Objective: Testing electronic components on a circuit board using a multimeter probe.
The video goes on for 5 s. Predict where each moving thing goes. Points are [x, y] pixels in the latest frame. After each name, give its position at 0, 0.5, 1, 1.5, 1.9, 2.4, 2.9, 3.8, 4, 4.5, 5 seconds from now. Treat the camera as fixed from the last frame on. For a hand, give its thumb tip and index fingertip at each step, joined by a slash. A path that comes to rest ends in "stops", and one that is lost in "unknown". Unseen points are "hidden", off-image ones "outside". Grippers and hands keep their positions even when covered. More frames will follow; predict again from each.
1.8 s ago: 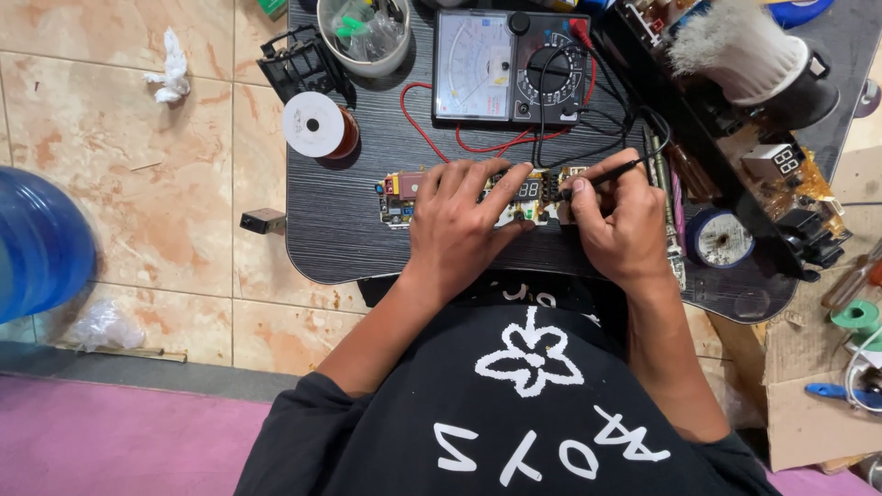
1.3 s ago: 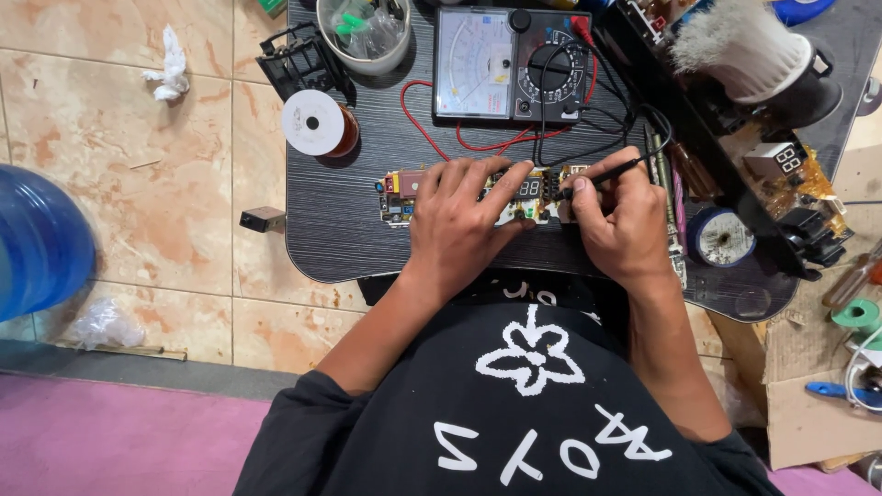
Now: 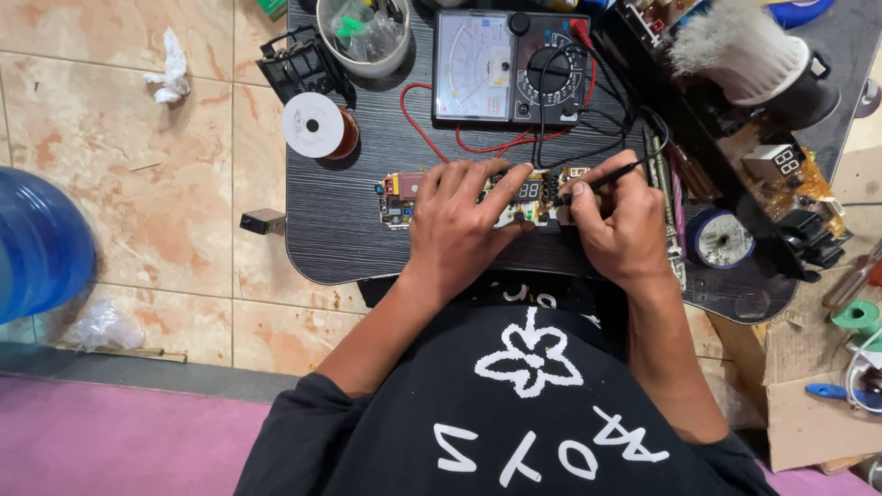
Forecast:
black multimeter probe: [605, 179] [613, 201] [610, 216] [607, 206] [605, 191] [606, 190] [605, 188] [605, 216] [625, 217] [632, 204] [610, 207]
right hand: [578, 185]/[583, 181] [584, 193]/[588, 194] [574, 204]/[585, 203] [573, 197]/[577, 197] [579, 189]/[576, 191] [578, 189]/[583, 190] [580, 186]/[582, 187] [571, 204]/[585, 207] [600, 202]/[612, 211] [607, 201]/[605, 196] [579, 203]/[581, 201]

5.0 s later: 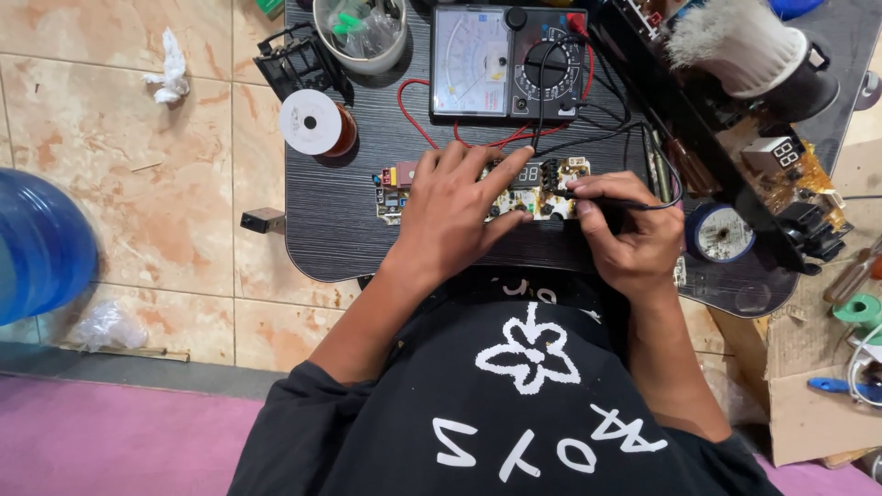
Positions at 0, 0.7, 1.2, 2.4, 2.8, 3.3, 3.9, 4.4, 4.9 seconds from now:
right hand: [577, 197]/[579, 195] [576, 192]/[570, 191] [581, 190]/[570, 188] [580, 190]/[572, 192] [581, 192]/[572, 193] [571, 203]/[572, 204] [595, 201]/[597, 199] [575, 198]/[575, 196] [571, 202]/[569, 202]

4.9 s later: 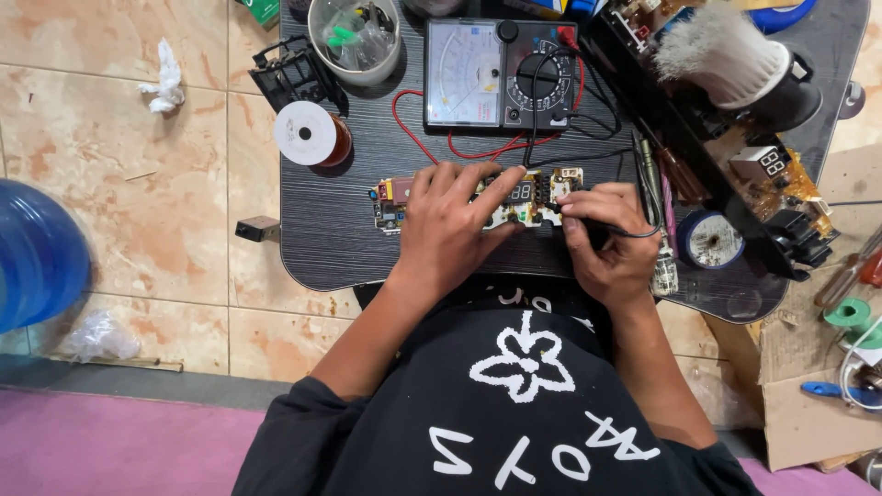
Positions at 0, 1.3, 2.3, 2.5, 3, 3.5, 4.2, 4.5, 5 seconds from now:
black multimeter probe: [591, 220] [616, 215] [626, 212] [630, 213] [629, 214] [629, 216] [630, 210] [635, 207] [611, 207]
left hand: [509, 225]/[518, 172] [562, 219]/[557, 220] [568, 280]/[579, 292] [579, 266]/[561, 275] [572, 237]/[577, 230] [570, 238]/[575, 236] [590, 282]/[582, 301] [578, 312]/[587, 302] [528, 233]/[518, 175]
right hand: [564, 212]/[562, 211] [605, 212]/[605, 212] [633, 205]/[624, 209] [633, 206]/[624, 208] [629, 208]/[620, 212] [625, 210]/[615, 214] [636, 205]/[622, 206] [628, 206]/[620, 205] [589, 203]/[588, 200]

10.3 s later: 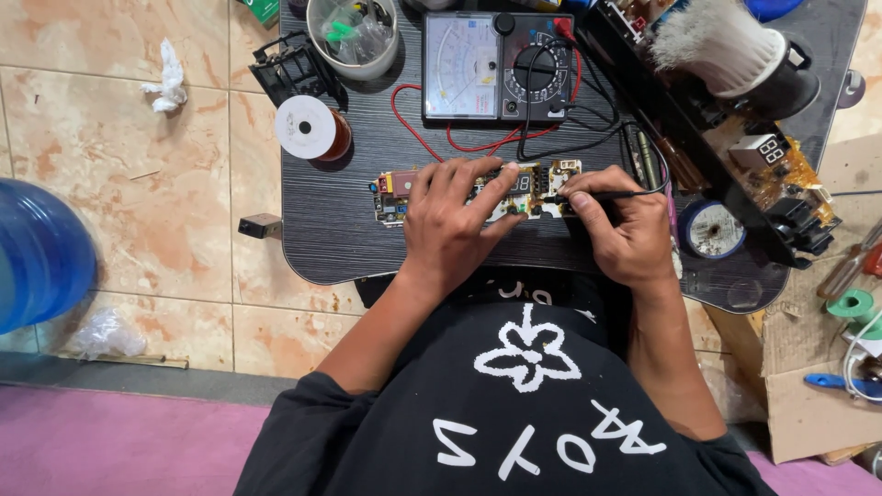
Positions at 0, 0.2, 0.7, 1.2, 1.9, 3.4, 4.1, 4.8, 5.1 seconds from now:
black multimeter probe: [595, 194] [595, 196] [596, 196] [596, 194] [596, 194] [588, 200] [585, 200] [605, 213] [605, 209]
left hand: [520, 213]/[515, 169] [518, 213]/[516, 170] [519, 212]/[517, 169] [522, 208]/[514, 168] [522, 208]/[514, 168] [522, 207]/[514, 167] [521, 210]/[514, 167] [543, 219]/[545, 207] [546, 217]/[534, 217]
right hand: [574, 190]/[568, 195] [574, 192]/[568, 196] [574, 192]/[565, 196] [582, 193]/[572, 194] [578, 196]/[569, 197] [564, 199]/[560, 194] [562, 200]/[556, 197] [585, 210]/[577, 201] [591, 203]/[581, 199]

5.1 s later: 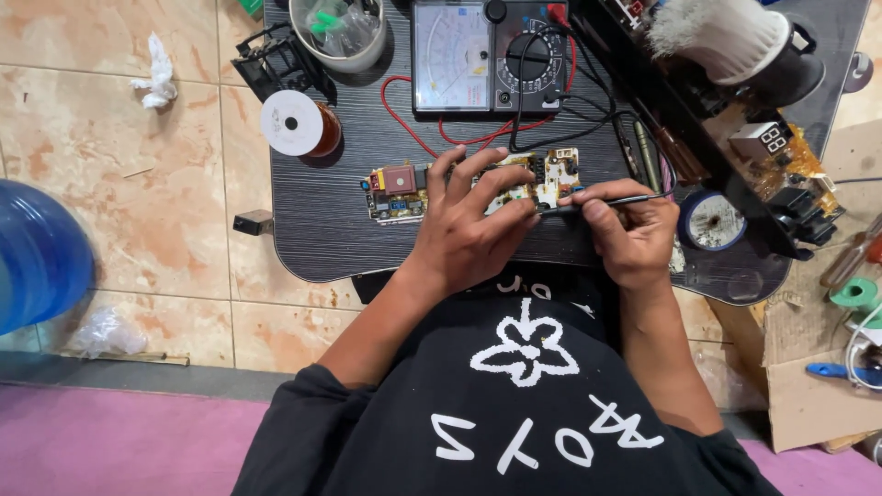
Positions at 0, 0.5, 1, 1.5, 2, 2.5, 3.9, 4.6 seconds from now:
black multimeter probe: [601, 204] [614, 192] [596, 192] [590, 193] [592, 188] [593, 188] [621, 184] [618, 185]
left hand: [540, 213]/[528, 212] [548, 269]/[517, 229] [527, 196]/[518, 198] [526, 195]/[521, 199] [523, 195]/[519, 202] [524, 196]/[520, 201] [528, 197]/[529, 189] [528, 200]/[516, 202]
right hand: [587, 197]/[577, 193] [599, 185]/[591, 184] [581, 177]/[571, 179] [574, 183]/[567, 182] [577, 181]/[570, 183] [574, 182]/[570, 182] [609, 174]/[596, 176] [605, 177]/[596, 179]

